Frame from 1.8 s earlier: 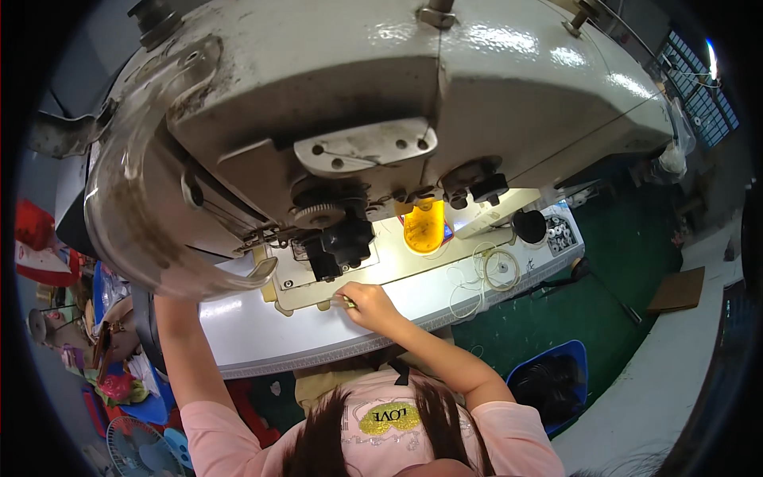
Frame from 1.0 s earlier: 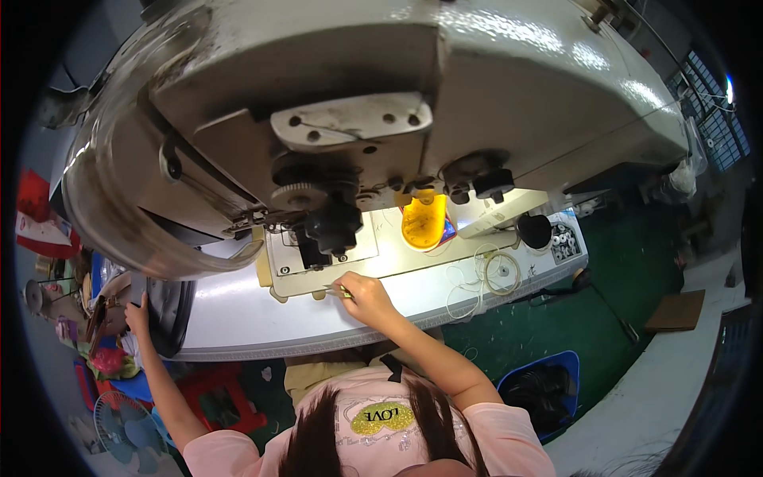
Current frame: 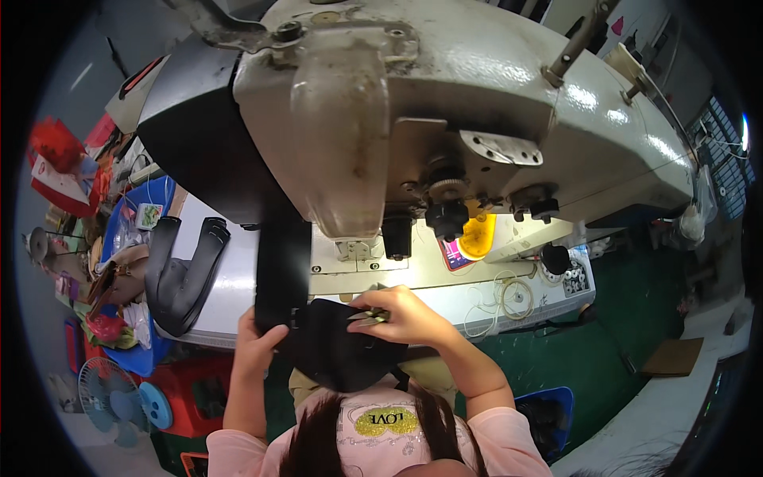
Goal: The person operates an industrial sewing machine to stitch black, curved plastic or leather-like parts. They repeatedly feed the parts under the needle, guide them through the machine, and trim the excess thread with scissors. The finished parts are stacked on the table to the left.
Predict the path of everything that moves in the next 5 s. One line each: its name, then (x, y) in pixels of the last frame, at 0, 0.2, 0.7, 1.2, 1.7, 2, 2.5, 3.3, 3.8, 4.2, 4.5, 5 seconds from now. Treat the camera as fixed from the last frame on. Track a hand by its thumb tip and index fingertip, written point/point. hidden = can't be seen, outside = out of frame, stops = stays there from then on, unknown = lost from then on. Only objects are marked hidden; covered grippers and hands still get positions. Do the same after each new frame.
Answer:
thread snips: (372, 315) (396, 291) hidden hidden hidden hidden (420, 321) hidden hidden hidden hidden (448, 293)
black curved leather shoe upper: (324, 340) (348, 319) (375, 282) (381, 278) (373, 277) (363, 276) (373, 275) (376, 274) (375, 259) (375, 251) (373, 250) (381, 253)
left hand: (286, 328)/(281, 305) (308, 303)/(304, 281) (333, 239)/(327, 225) (335, 233)/(324, 215) (350, 265)/(348, 254) (349, 269)/(350, 259) (348, 263)/(344, 248) (361, 284)/(359, 285) (362, 252)/(355, 263) (362, 260)/(361, 261) (348, 243)/(348, 243) (327, 218)/(333, 227)
right hand: (356, 329)/(354, 307) (375, 298)/(382, 287) (429, 234)/(432, 223) (437, 215)/(447, 187) (444, 240)/(472, 212) (417, 240)/(419, 231) (417, 310)/(411, 303) (446, 254)/(448, 246) (465, 228)/(457, 220) (464, 223)/(458, 217) (447, 250)/(448, 249) (417, 281)/(425, 270)

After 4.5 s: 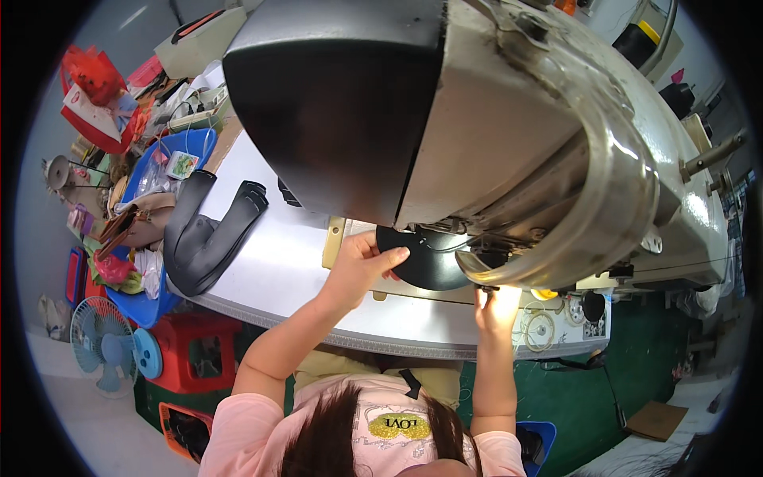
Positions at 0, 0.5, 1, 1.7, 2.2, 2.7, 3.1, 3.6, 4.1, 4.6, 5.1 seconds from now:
thread snips: hidden (487, 315) (446, 333) (485, 322) (513, 313) (468, 263) hidden hidden hidden hidden hidden
black curved leather shoe upper: (429, 259) (440, 265) (435, 277) (432, 268) (438, 272) (437, 296) (368, 286) (360, 283) stops
left hand: (405, 247)/(404, 246) (388, 215)/(391, 225) (433, 261)/(428, 270) (414, 257)/(418, 260) (421, 259)/(423, 255) (408, 245)/(408, 229) (303, 253)/(320, 235) (296, 224)/(296, 210) (425, 270)/(428, 262) (420, 243)/(425, 230) (420, 231)/(423, 227)
right hand: (495, 272)/(496, 271) (460, 297)/(470, 288) (418, 325)/(408, 335) (704, 278)/(701, 272) (511, 291)/(509, 287) (486, 236)/(468, 229) (456, 259)/(466, 239) (468, 258)/(488, 234) (459, 246)/(466, 234) (449, 250)/(456, 229) (451, 258)/(460, 243)

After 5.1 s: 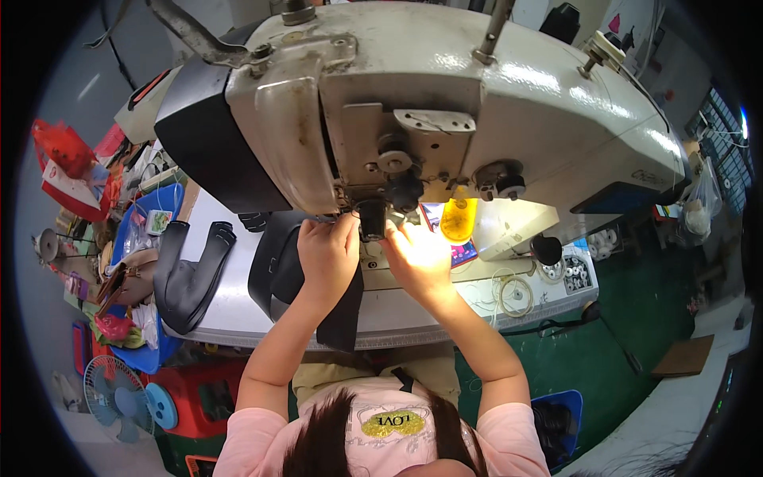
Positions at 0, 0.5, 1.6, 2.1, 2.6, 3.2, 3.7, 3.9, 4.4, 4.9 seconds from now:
thread snips: hidden hidden (554, 290) (433, 388) (449, 361) (424, 324) (442, 310) (432, 308) (402, 299) (568, 257)
bobbin wound with black thread: (510, 186) (510, 186) (565, 234) (407, 353) (415, 344) (395, 310) (393, 326) (401, 330) (378, 268) (359, 213)
round metal bobbin case: hidden hidden hidden (405, 315) (416, 341) (395, 310) (393, 325) (401, 329) (379, 267) (359, 211)
empty metal bobbin: hidden hidden hidden hidden (401, 300) hidden hidden hidden (407, 302) (547, 224)
left hand: (353, 222)/(353, 218) (345, 220)/(348, 212) (413, 300)/(417, 290) (394, 315)/(405, 305) (413, 351)/(416, 329) (395, 313)/(388, 293) (388, 326)/(403, 313) (394, 330)/(407, 318) (358, 223)/(360, 209) (363, 233)/(364, 222)
right hand: (390, 241)/(392, 224) (374, 239)/(388, 240) (555, 228)/(575, 207) (411, 353)/(408, 342) (422, 346)/(435, 335) (425, 308)/(413, 297) (432, 322)/(434, 294) (440, 315)/(443, 303) (408, 301)/(413, 292) (547, 221)/(567, 205)

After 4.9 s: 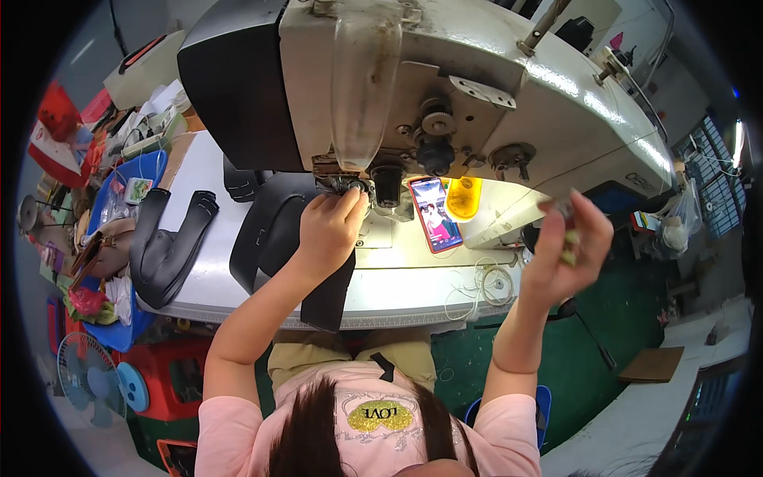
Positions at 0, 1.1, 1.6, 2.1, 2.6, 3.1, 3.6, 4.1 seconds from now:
thread snips: (569, 244) (569, 240) (506, 219) (500, 226) (507, 225) (515, 225) (523, 224) (489, 269)
black curved leather shoe upper: (284, 238) (284, 238) (284, 238) (284, 238) (284, 238) (284, 238) (314, 246) (312, 246)
empty metal bobbin: (560, 207) (533, 177) stops
left hand: (359, 209)/(362, 197) (308, 217)/(305, 199) (301, 217)/(299, 206) (306, 215)/(304, 202) (303, 213)/(302, 201) (297, 215)/(294, 200) (306, 210)/(297, 185) (307, 209)/(299, 184)
right hand: (551, 209)/(570, 197) (573, 201)/(588, 195) (501, 191)/(504, 185) (495, 204)/(495, 195) (528, 191)/(527, 188) (525, 185)/(526, 182) (514, 178)/(514, 188) (488, 235)/(486, 232)

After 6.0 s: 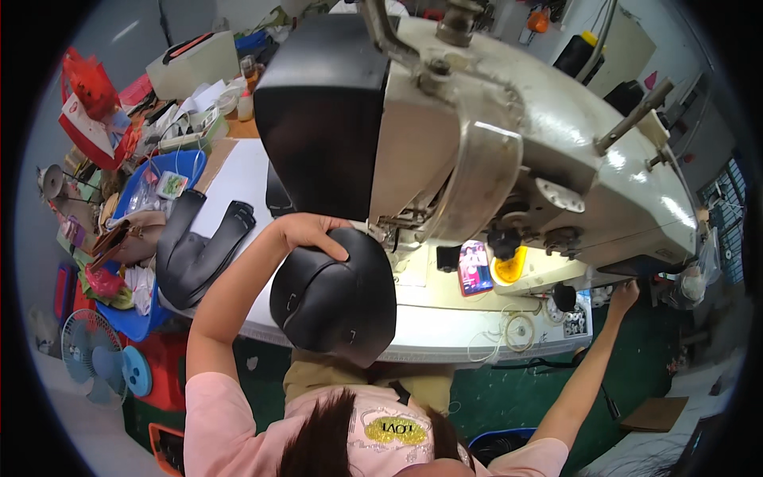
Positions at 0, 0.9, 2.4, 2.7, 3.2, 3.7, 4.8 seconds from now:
thread snips: hidden hidden (431, 278) (385, 241) (399, 295) (375, 287) hidden
black curved leather shoe upper: (336, 296) (344, 316) (373, 330) (365, 335) (356, 306) (370, 253) (404, 271)
left hand: (350, 258)/(365, 244) (345, 287)/(355, 278) (358, 305)/(371, 286) (359, 304)/(368, 296) (355, 245)/(365, 239) (362, 261)/(358, 245) (379, 248)/(381, 228)
right hand: (651, 286)/(652, 284) (416, 263)/(427, 242) (421, 274)/(423, 261) (402, 252)/(402, 234) (410, 295)/(420, 284) (374, 285)/(383, 271) (452, 272)/(460, 253)

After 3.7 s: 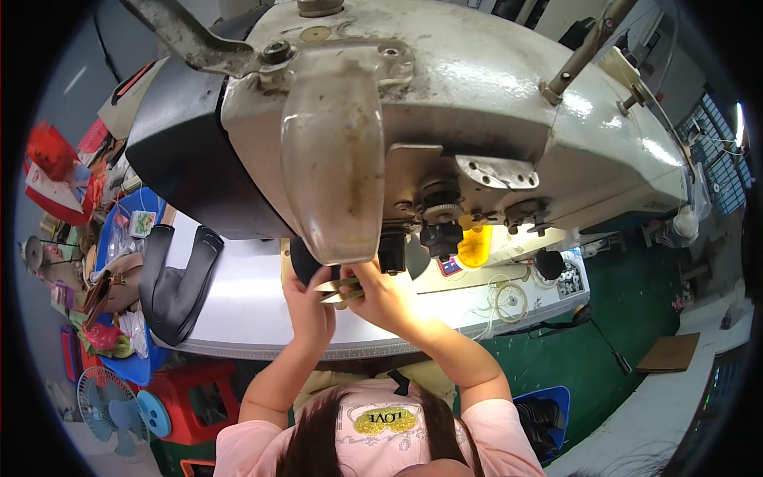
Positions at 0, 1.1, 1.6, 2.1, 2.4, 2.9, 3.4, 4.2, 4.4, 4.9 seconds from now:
black curved leather shoe upper: (328, 256) (369, 267) (370, 260) (366, 259) (366, 259) (365, 255) (369, 255) (373, 259) (373, 258) (379, 263)
left hand: (324, 266)/(317, 249) (338, 248)/(337, 227) (332, 236)/(328, 221) (335, 241)/(331, 224) (340, 245)/(333, 226) (359, 259)/(346, 248) (355, 258)/(340, 240) (331, 249)/(326, 233) (366, 267)/(369, 263) (365, 257)/(368, 254)
right hand: (340, 288)/(346, 272) (422, 256)/(424, 236) (410, 247)/(403, 231) (411, 248)/(407, 234) (434, 248)/(436, 238) (434, 247)/(436, 248) (438, 234)/(443, 232) (437, 247)/(439, 236) (435, 249)/(435, 236) (444, 252)/(444, 232)

